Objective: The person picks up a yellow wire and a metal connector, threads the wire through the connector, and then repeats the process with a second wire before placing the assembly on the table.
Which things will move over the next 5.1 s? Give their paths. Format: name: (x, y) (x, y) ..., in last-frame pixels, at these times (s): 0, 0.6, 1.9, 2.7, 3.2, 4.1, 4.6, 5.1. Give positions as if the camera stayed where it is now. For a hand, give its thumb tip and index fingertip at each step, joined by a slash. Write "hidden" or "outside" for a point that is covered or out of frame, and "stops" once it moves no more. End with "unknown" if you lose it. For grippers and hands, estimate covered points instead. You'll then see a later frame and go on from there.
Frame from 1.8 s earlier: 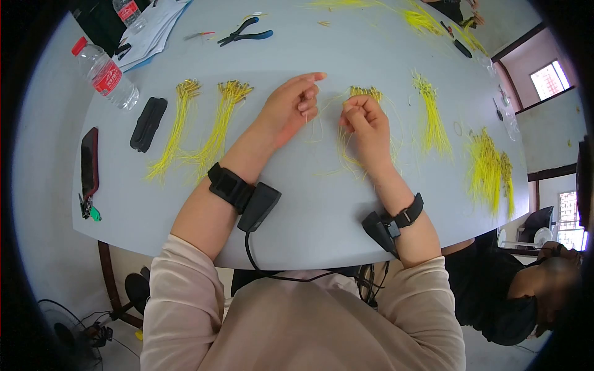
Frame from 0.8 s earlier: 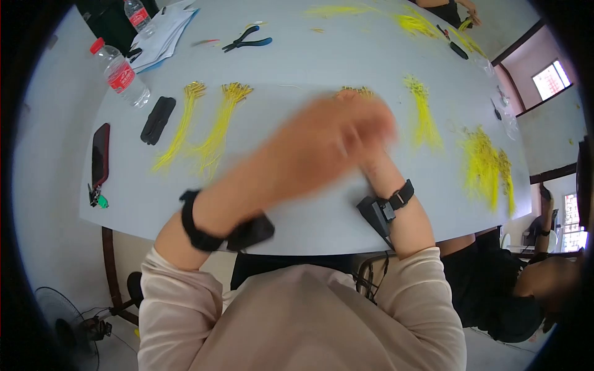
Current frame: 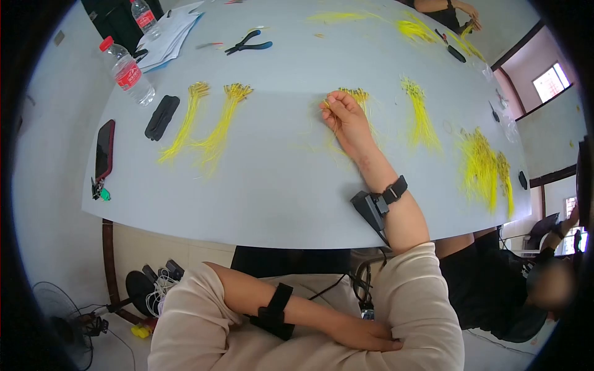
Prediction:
yellow wire with brass end: (325, 109) (323, 111) (310, 102) (306, 103) (308, 106) stops
left hand: (404, 343)/(374, 354) (387, 346)/(373, 339) (300, 92)/(302, 91) (305, 99)/(304, 89) (305, 99)/(305, 92) (307, 100)/(307, 94) (309, 103)/(309, 97) (311, 105)/(310, 99)
right hand: (333, 98)/(329, 97) (330, 99)/(327, 98) (322, 102)/(318, 102) stops

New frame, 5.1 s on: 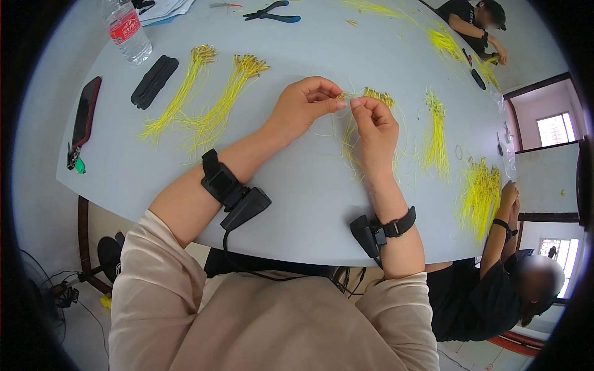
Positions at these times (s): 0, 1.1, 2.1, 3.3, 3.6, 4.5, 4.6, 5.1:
left hand: (341, 104)/(340, 96) (343, 106)/(342, 98) (343, 103)/(345, 99) (341, 100)/(345, 96) (339, 96)/(344, 96) (336, 95)/(342, 94) (334, 93)/(341, 91) (328, 88)/(333, 91)
right hand: (354, 103)/(353, 105) (352, 102)/(352, 103) (352, 102)/(352, 103) (350, 103)/(351, 103) (349, 105)/(349, 103) (341, 107)/(344, 104) (342, 107)/(343, 106) (350, 105)/(344, 105)

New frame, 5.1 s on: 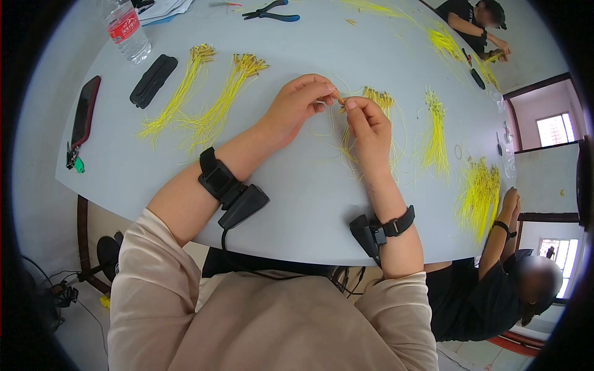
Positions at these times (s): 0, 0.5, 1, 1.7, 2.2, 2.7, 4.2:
left hand: (327, 87)/(332, 91) (329, 86)/(332, 91) (328, 87)/(330, 92) (328, 81)/(337, 82) (328, 82)/(337, 84) (322, 76)/(333, 81) (318, 74)/(331, 81)

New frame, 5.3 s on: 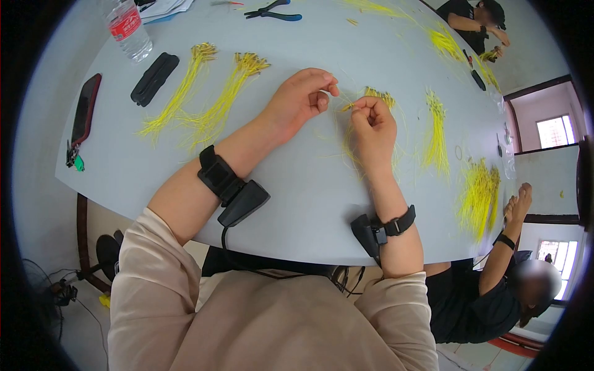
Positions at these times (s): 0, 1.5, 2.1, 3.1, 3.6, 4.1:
yellow wire with brass end: (342, 104) (341, 105) (330, 92) (330, 81) (328, 92) (315, 111)
small brass connector: hidden hidden (365, 112) (388, 103) (375, 106) (352, 113)
left hand: (325, 76)/(330, 81) (333, 94)/(331, 94) (291, 53)/(298, 52) (278, 46)/(282, 44) (299, 51)/(299, 37) (302, 55)/(297, 41)
right hand: (353, 111)/(355, 108) (349, 111)/(351, 109) (368, 112)/(363, 101) (396, 100)/(394, 97) (376, 109)/(368, 109) (349, 123)/(339, 127)

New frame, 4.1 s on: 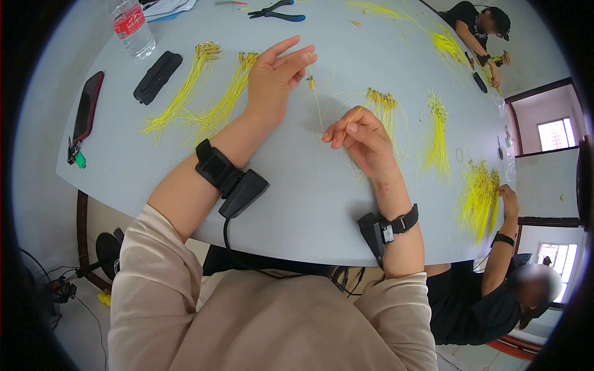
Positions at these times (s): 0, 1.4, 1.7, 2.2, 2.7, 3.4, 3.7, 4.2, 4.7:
yellow wire with brass end: (318, 111) (342, 103) (340, 108) stops
left hand: (306, 56)/(301, 42) (331, 78)/(337, 68) (341, 96)/(345, 77) (340, 97)/(345, 77) (342, 106)/(347, 86) (340, 115)/(337, 98) (342, 115)/(344, 102) (344, 114)/(353, 99) (343, 119)/(351, 108)
right hand: (351, 124)/(342, 128) (363, 101)/(360, 96) (351, 106)/(361, 92) (343, 111)/(356, 95) (348, 108)/(352, 96) (349, 107)/(351, 96) (348, 107)/(353, 95) (348, 108)/(353, 95) (358, 101)/(347, 99)

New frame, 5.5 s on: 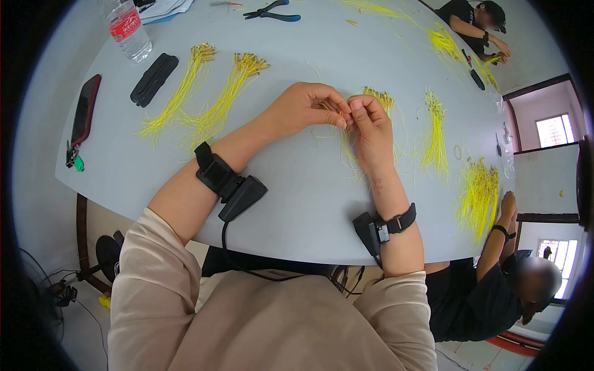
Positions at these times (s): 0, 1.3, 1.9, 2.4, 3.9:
left hand: (340, 121)/(347, 111) (337, 99)/(335, 82) (335, 91)/(333, 88) (335, 89)/(339, 92) (337, 96)/(339, 96)
right hand: (357, 101)/(350, 102) (381, 96)/(373, 93) (387, 98)/(378, 96) (388, 101)/(371, 101) (359, 99)/(358, 98)

